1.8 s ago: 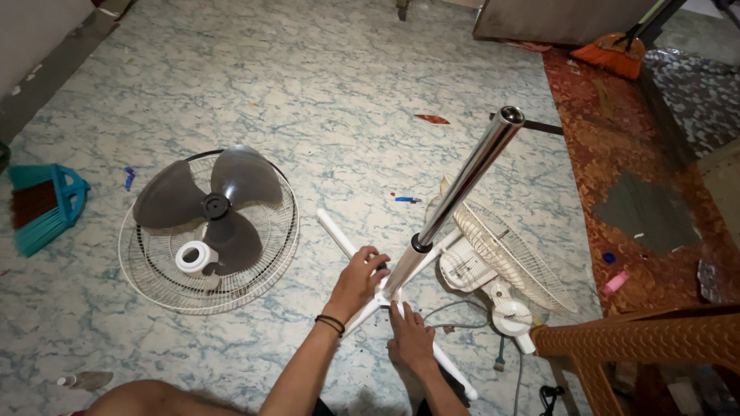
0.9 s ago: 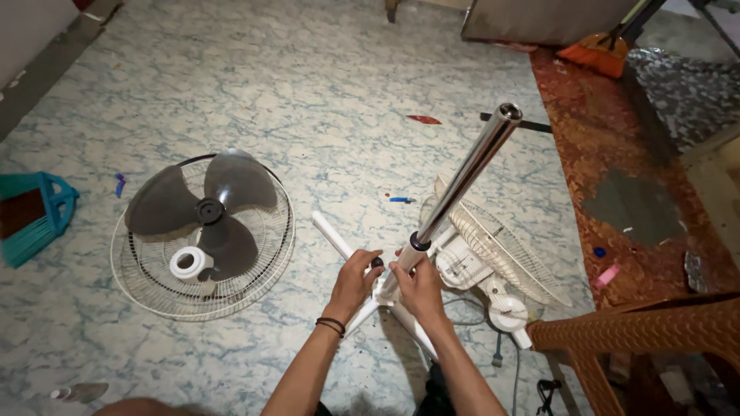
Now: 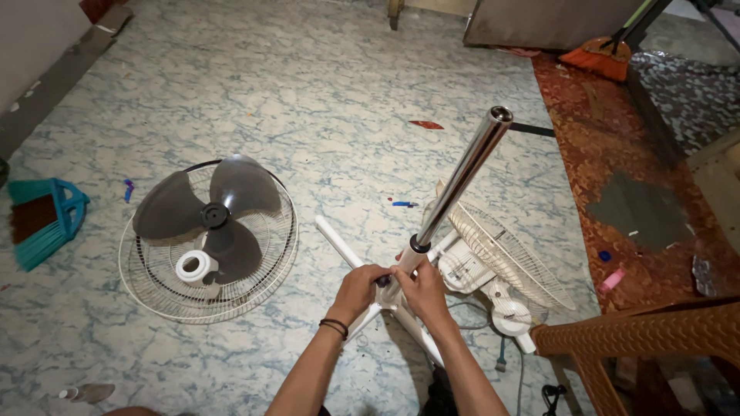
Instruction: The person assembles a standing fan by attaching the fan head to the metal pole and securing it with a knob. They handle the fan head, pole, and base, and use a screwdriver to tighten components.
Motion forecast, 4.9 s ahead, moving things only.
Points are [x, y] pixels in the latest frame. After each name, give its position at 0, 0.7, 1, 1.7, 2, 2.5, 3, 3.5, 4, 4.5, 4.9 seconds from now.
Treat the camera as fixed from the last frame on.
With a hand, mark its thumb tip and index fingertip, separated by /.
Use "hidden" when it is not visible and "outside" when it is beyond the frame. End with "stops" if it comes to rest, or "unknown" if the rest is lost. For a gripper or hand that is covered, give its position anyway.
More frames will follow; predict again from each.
left hand: [375, 277]/[391, 271] [384, 271]/[383, 259] [387, 269]/[388, 260] [380, 267]/[384, 252] [381, 270]/[384, 258] [383, 267]/[386, 253] [386, 266]/[392, 256] stops

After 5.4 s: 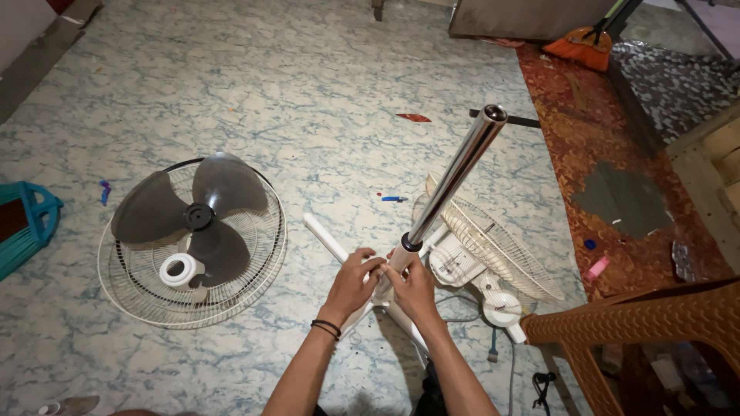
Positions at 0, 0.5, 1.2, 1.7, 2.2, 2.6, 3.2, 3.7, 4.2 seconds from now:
black-handled screwdriver: hidden hidden hidden [371, 266] [369, 265] [377, 268] [334, 255] [300, 296] [306, 308]
left hand: [377, 272]/[381, 261] [380, 267]/[380, 256] [377, 270]/[382, 253] [379, 271]/[378, 251] [373, 271]/[376, 256] [376, 275]/[387, 260] [325, 263]/[318, 254] [292, 304]/[286, 308] [309, 320]/[297, 321]
right hand: [385, 266]/[394, 256] [384, 267]/[394, 256] [386, 267]/[394, 257] [385, 267]/[395, 255] [384, 267]/[394, 256] [385, 266]/[394, 255] [387, 269]/[396, 255] [374, 302]/[408, 287] [359, 338]/[383, 316]

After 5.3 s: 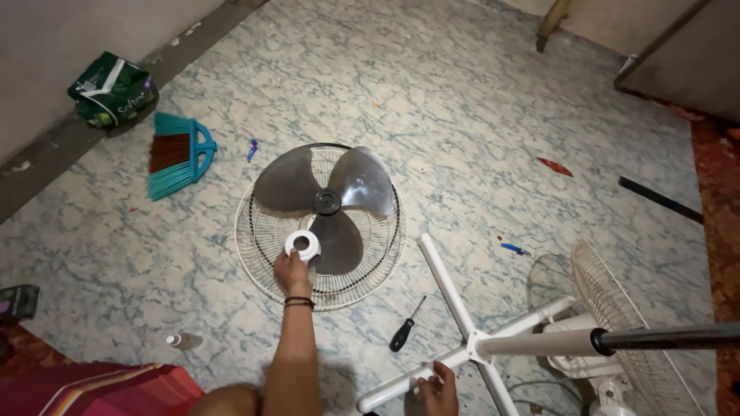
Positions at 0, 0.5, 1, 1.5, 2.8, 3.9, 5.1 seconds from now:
white plastic collar cover: [302, 245] [405, 268] outside outside outside outside outside
left hand: [295, 249]/[287, 249] [388, 272]/[381, 259] outside/[558, 412] outside outside outside outside
right hand: [416, 369]/[435, 351] [445, 377]/[446, 367] outside outside outside outside outside

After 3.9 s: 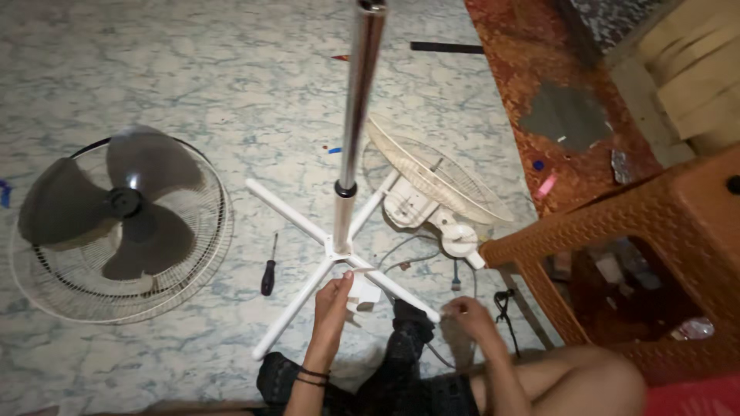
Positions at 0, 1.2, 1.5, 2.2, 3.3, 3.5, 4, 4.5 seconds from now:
white plastic collar cover: [361, 287] [415, 283] [425, 295] [402, 302] [396, 302] [396, 276] [405, 277] [398, 283]
black cloth: hidden [441, 257] [443, 260] [435, 284] [426, 291] [408, 318] [437, 290] [430, 279]
left hand: [349, 276]/[359, 290] [434, 305]/[402, 276] [433, 303]/[410, 252] [408, 293]/[399, 273] [368, 277]/[384, 273] [349, 266]/[366, 252] [366, 268]/[391, 260] [362, 269]/[376, 259]
right hand: [446, 310]/[449, 305] [444, 283]/[444, 263] [458, 282]/[451, 256] [444, 314]/[436, 298] [433, 319]/[428, 306] [411, 329]/[412, 314] [420, 321]/[428, 306] [417, 312]/[428, 293]

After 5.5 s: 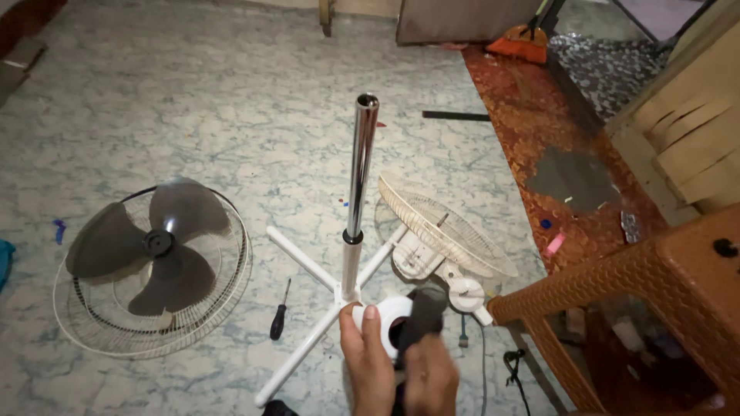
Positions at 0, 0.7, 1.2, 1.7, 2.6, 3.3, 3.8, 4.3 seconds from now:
white plastic collar cover: [391, 325] [373, 316] [386, 315] [392, 328] [395, 327] [387, 322] [390, 312] [393, 332]
black cloth: [423, 320] [456, 341] [446, 342] [447, 346] [426, 339] [418, 346] [422, 322] [425, 349]
left hand: [369, 311]/[370, 300] [343, 303]/[355, 296] [385, 314]/[384, 298] [377, 323]/[380, 310] [392, 333]/[385, 293] [388, 332]/[376, 296] [383, 331]/[386, 298] [352, 324]/[378, 299]
right hand: [415, 355]/[419, 334] [476, 340]/[497, 313] [461, 346]/[462, 315] [458, 354]/[462, 336] [415, 345]/[413, 325] [415, 343]/[407, 325] [420, 377]/[418, 337] [406, 358]/[418, 332]

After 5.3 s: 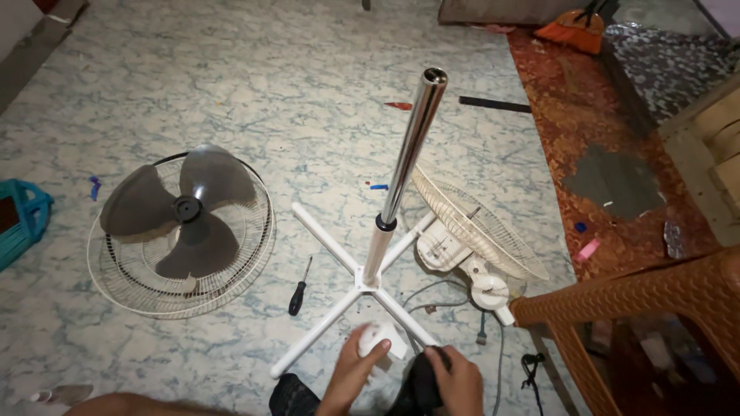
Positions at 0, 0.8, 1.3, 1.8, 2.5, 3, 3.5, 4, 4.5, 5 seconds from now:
white plastic collar cover: [380, 342] [335, 319] [321, 309] [316, 310] [317, 307] [318, 309] [318, 308] [319, 309] [317, 307] [361, 255]
black cloth: [428, 372] [423, 362] [396, 313] [374, 305] [363, 284] [360, 290] [380, 283] [379, 279] [379, 329] hidden
left hand: [385, 343]/[375, 327] [353, 315]/[336, 311] [335, 300]/[317, 300] [328, 302]/[313, 301] [323, 303]/[315, 300] [321, 303]/[311, 304] [323, 302]/[311, 303] [329, 307]/[312, 305] [327, 299]/[311, 296] [382, 275]/[349, 225]
right hand: [431, 353]/[437, 357] [433, 349]/[440, 369] [401, 309]/[401, 308] [353, 297]/[359, 277] [332, 286]/[359, 262] [336, 304]/[356, 272] [359, 295]/[378, 270] [364, 295]/[382, 263] [359, 338]/[360, 327] [400, 283]/[411, 234]

